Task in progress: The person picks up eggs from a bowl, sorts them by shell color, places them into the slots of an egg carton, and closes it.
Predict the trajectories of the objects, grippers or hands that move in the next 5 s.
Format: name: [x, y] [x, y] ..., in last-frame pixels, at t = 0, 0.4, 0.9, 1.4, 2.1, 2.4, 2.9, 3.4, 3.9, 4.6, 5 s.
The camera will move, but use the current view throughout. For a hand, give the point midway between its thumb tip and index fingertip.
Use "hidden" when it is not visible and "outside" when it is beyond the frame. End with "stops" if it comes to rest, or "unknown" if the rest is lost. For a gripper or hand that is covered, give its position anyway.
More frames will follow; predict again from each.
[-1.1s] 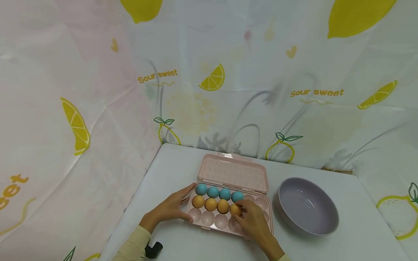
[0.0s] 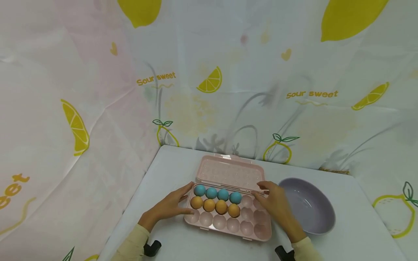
left hand: [190, 198] [192, 182] [193, 164] [198, 159] [198, 160] [198, 160] [199, 158] [197, 153] [194, 150] [190, 151] unknown
right hand: [252, 190] [260, 176] [258, 166] [258, 170] [256, 175] [256, 175] [257, 172] [261, 165] [268, 160] [275, 159] unknown

